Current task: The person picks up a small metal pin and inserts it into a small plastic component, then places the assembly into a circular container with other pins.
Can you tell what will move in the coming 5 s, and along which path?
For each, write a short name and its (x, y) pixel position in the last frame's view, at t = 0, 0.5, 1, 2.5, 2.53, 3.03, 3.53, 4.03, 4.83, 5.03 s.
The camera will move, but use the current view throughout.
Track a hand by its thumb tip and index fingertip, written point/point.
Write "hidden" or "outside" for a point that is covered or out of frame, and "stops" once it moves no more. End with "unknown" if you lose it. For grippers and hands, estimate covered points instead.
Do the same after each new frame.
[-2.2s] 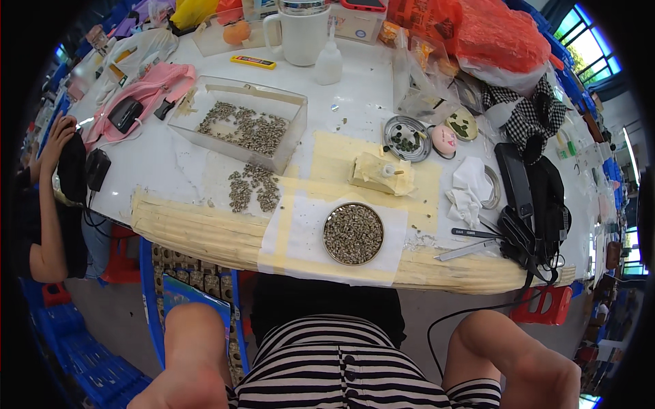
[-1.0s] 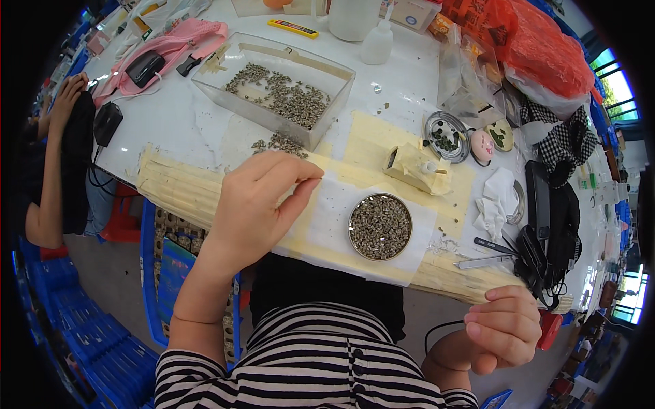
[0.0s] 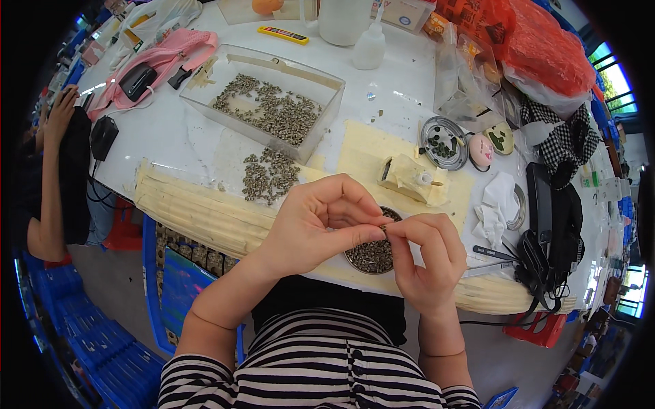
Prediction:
left hand: (373, 236)/(371, 212) (384, 244)/(391, 224) (384, 239)/(391, 230) (379, 240)/(381, 228) (379, 240)/(380, 227) (379, 234)/(381, 221) (378, 239)/(380, 225) (377, 238)/(380, 226) (371, 241)/(374, 235) (371, 241)/(373, 237)

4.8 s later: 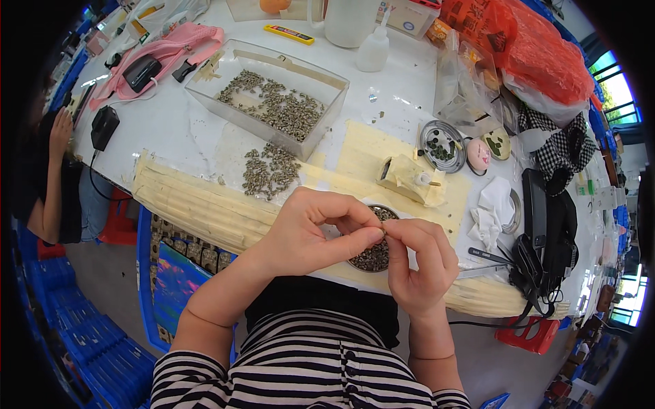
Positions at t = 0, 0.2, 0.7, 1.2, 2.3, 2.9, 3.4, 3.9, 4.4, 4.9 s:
small metal component: (384, 231) (383, 232) (367, 231) (362, 218) (369, 232) (382, 216) (385, 218) (385, 219) (386, 224) (391, 224)
left hand: (372, 238)/(374, 232) (371, 238)/(373, 235) (360, 239)/(365, 231) (352, 222)/(357, 215) (359, 235)/(362, 230) (373, 221)/(375, 213) (377, 221)/(378, 212) (375, 224)/(376, 214) (376, 229)/(375, 221) (377, 228)/(383, 216)
right hand: (387, 231)/(390, 222) (383, 234)/(388, 225) (376, 243)/(381, 224) (373, 241)/(377, 221) (375, 235)/(382, 226) (388, 229)/(394, 212) (388, 227)/(392, 212) (390, 225)/(392, 211) (388, 228)/(393, 218) (396, 226)/(400, 222)

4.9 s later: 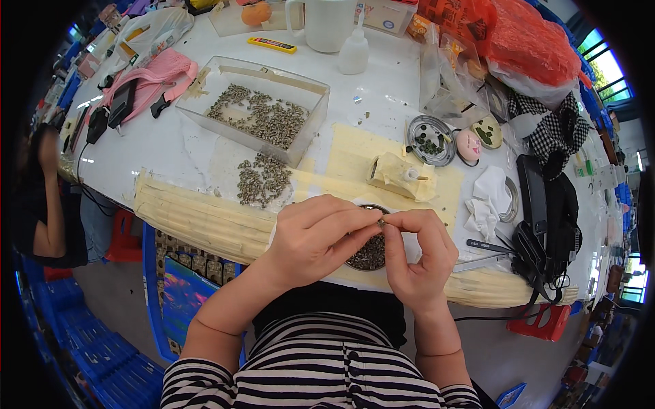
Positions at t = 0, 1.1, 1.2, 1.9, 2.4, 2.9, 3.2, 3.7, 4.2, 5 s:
small metal component: (382, 222) (381, 241) (381, 241) (382, 225) (378, 222) (389, 204) (384, 205) (389, 211) stops
thin needle applicator with a tan handle: (421, 178) (421, 178) (421, 178) (421, 178) (421, 178) (424, 177) (435, 186) (412, 212) (409, 212) (433, 180)
left hand: (368, 228)/(373, 215) (370, 242)/(380, 230) (369, 241)/(379, 230) (365, 232)/(373, 220) (365, 227)/(373, 215) (380, 208)/(381, 198) (370, 210)/(375, 199) (374, 220)/(380, 207) stops
right hand: (388, 223)/(390, 219) (383, 237)/(382, 236) (384, 236)/(381, 236) (383, 232)/(388, 224) (404, 221)/(408, 214) (423, 184)/(432, 170) (440, 191)/(448, 187) (430, 209)/(425, 201) (425, 210)/(423, 202) (442, 183)/(448, 181)

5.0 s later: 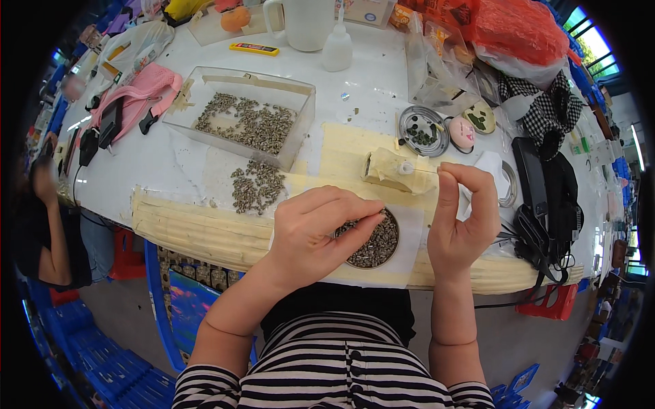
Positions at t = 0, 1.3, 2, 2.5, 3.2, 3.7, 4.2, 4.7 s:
small metal component: (384, 211) (389, 223) (376, 207) (383, 222) (374, 209) (375, 207) (382, 206) (381, 213)
thin needle applicator with a tan handle: (428, 172) (414, 171) stops
left hand: (370, 217)/(375, 203) (368, 235)/(384, 221) (359, 219)/(367, 206) (362, 226)/(374, 221) (358, 219)/(364, 213) (359, 217)/(365, 208) (360, 217)/(372, 204) (364, 220)/(374, 210)
right hand: (437, 174)/(443, 171) (384, 230)/(386, 222) (381, 212)/(389, 207) (390, 217)/(382, 217) (377, 217)/(384, 211) (376, 212)/(382, 206) (382, 207)/(387, 206) (379, 212)/(387, 210)

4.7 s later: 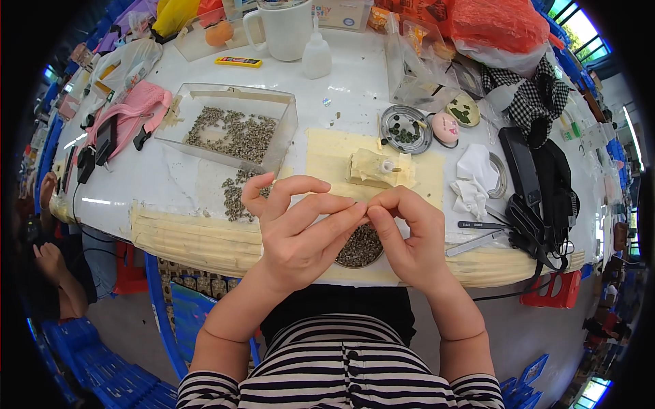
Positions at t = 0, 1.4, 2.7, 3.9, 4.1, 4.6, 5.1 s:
left hand: (351, 221)/(358, 210) (352, 233)/(363, 222) (345, 212)/(345, 204) (348, 227)/(359, 218) (349, 224)/(359, 215) (349, 219)/(350, 209) (349, 214)/(349, 207)
right hand: (365, 211)/(372, 210) (371, 221)/(362, 224) (352, 228)/(349, 206) (374, 218)/(362, 213) (371, 221)/(369, 216) (360, 221)/(362, 207) (361, 222)/(360, 203)

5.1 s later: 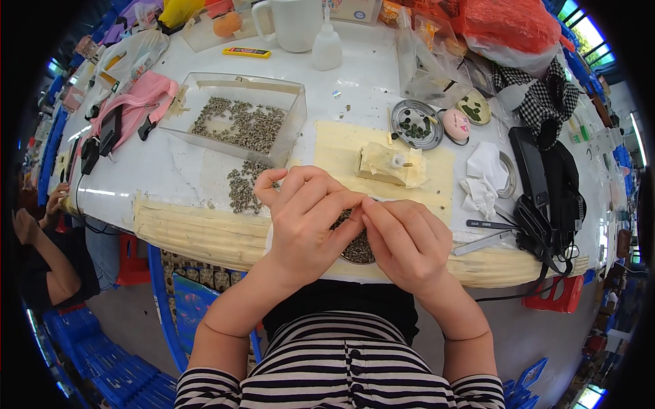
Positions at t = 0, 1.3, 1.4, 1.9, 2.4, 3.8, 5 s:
small metal component: hidden (379, 211) (379, 211) hidden hidden (388, 198) (376, 206)
left hand: (357, 209)/(358, 201) (361, 219)/(368, 209) (360, 217)/(367, 208) (361, 212)/(361, 202) (357, 210)/(359, 203) (376, 212)/(372, 208) (364, 212)/(364, 206)
right hand: (369, 217)/(370, 198) (381, 214)/(380, 209) (380, 214)/(381, 209) (373, 214)/(372, 198) (375, 211)/(372, 195) (393, 204)/(395, 201) (380, 213)/(379, 201)

